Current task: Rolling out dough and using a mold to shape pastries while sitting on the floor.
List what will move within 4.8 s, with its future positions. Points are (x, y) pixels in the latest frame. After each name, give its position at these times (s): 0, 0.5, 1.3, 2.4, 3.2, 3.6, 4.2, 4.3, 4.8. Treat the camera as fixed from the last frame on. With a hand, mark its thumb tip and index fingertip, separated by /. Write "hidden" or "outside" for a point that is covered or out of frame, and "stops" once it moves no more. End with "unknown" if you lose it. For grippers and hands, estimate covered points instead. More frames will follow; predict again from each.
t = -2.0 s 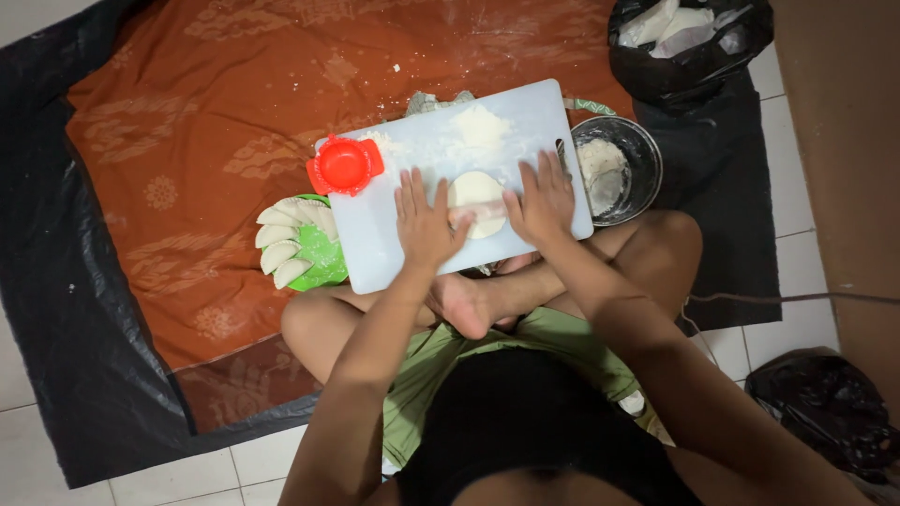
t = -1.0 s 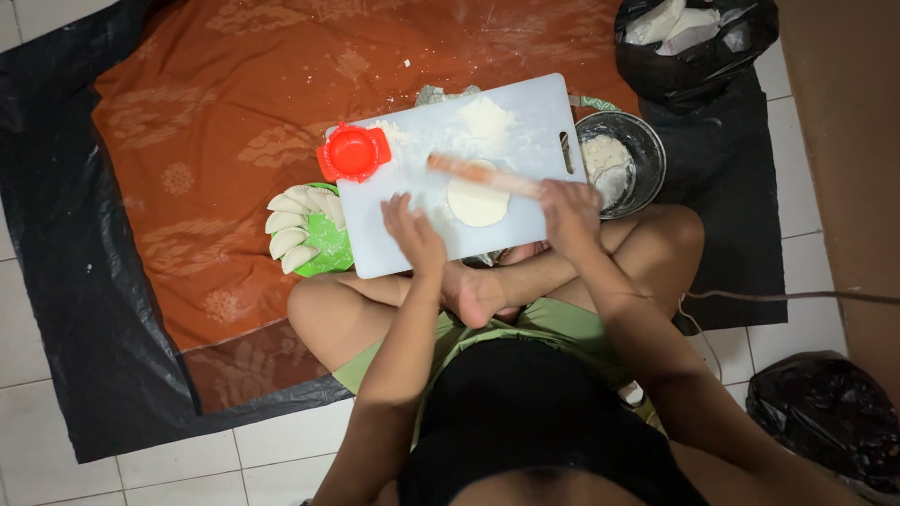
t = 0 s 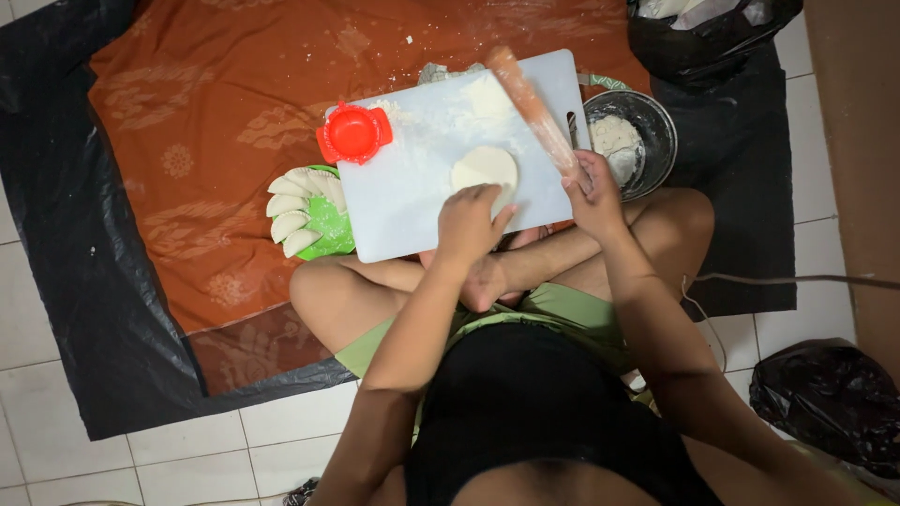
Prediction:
wooden rolling pin: (541, 119) (497, 186) (492, 170) (486, 176) (553, 120) (550, 126) (541, 162) (513, 197) (495, 164)
flat round dough wrapper: (484, 179) (490, 173) (490, 173) (490, 173) (492, 174) (492, 167) (502, 185) stops
left hand: (513, 207)/(502, 190) (479, 174)/(452, 148) (470, 145)/(435, 107) (460, 164)/(426, 130) (498, 205)/(499, 180) (495, 185)/(494, 178) (463, 220)/(438, 196) (463, 213)/(441, 192) (457, 125)/(438, 102)
right hand: (565, 179)/(579, 150) (522, 178)/(521, 151) (522, 138)/(530, 105) (502, 167)/(515, 130) (583, 185)/(597, 165) (578, 189)/(593, 171) (583, 199)/(596, 179) (562, 212)/(561, 194) (518, 115)/(523, 95)

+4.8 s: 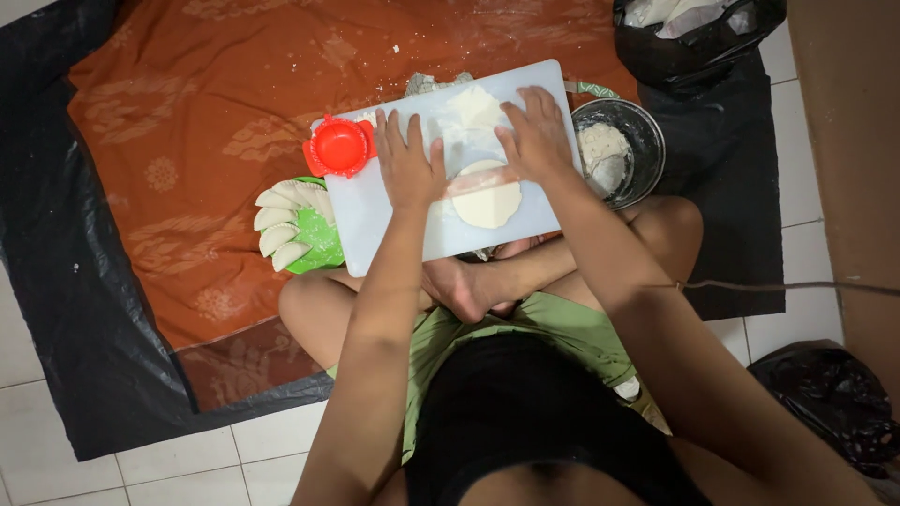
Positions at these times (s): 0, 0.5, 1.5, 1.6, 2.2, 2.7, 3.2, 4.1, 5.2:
wooden rolling pin: (478, 180) (491, 221) (493, 219) (491, 196) (540, 142) (538, 144) (500, 209) (479, 173) (493, 111)
left hand: (438, 141)/(417, 118) (467, 217)/(441, 189) (457, 226)/(442, 200) (405, 213)/(387, 195) (483, 183)/(468, 179) (507, 206)/(498, 196) (474, 198)/(445, 170) (443, 130)/(414, 107) (452, 216)/(430, 194)
right hand: (500, 129)/(505, 107) (520, 211)/(523, 186) (527, 225)/(523, 201) (541, 212)/(540, 189) (578, 191)/(591, 164) (580, 188)/(593, 160) (516, 210)/(523, 175) (504, 135)/(514, 107) (527, 131)/(535, 110)

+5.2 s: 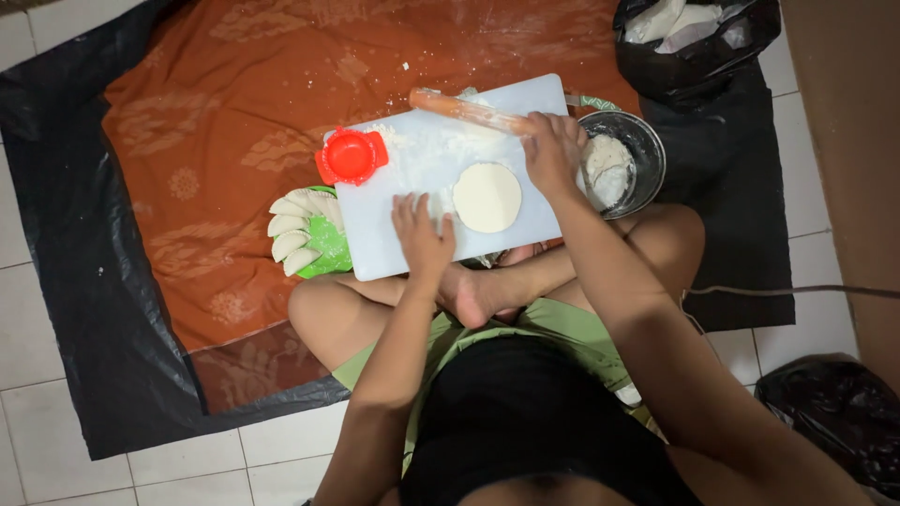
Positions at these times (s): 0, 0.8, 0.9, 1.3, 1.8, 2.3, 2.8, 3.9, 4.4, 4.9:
wooden rolling pin: (488, 117) (480, 115) (483, 115) (477, 125) stops
flat round dough wrapper: (487, 197) (489, 197) (496, 198) (476, 201) (489, 204) (532, 197) (578, 206) (491, 256) (471, 208) (473, 195)
red plastic dumpling mold: (352, 156) (352, 156) (352, 156) (352, 156) (352, 156) (344, 162) (428, 211) (445, 212) stops
left hand: (449, 216)/(428, 195) (474, 189)/(466, 184) (479, 192)/(477, 187) (461, 196)/(462, 196) (471, 196)/(471, 191) (332, 170)/(311, 162) (420, 229)/(404, 215) (484, 252)/(469, 224) (458, 218)/(447, 208) (447, 209)/(439, 202)
right hand: (522, 138)/(529, 118) (518, 144)/(525, 113) (520, 140)/(520, 111) (516, 146)/(517, 112) (540, 174)/(509, 169) (554, 188)/(522, 193) (569, 195)/(578, 203) (505, 228)/(502, 215) (491, 211)/(499, 185) (493, 205)/(503, 182)

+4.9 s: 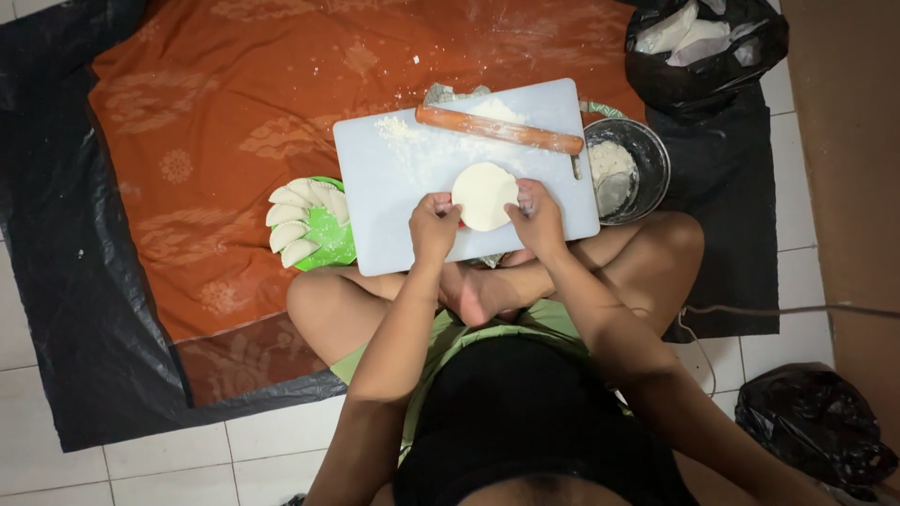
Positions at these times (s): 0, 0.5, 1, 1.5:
flat round dough wrapper: (485, 195) (480, 195) (477, 195) (483, 224)
red plastic dumpling mold: (463, 222) (478, 198) (474, 198) (481, 221)
left hand: (460, 208)/(451, 201) (447, 202)/(429, 189) (459, 220)/(448, 207) (484, 225)/(465, 205)
right hand: (505, 206)/(516, 183) (507, 211)/(519, 186) (487, 188)/(495, 146) (491, 207)/(485, 192)

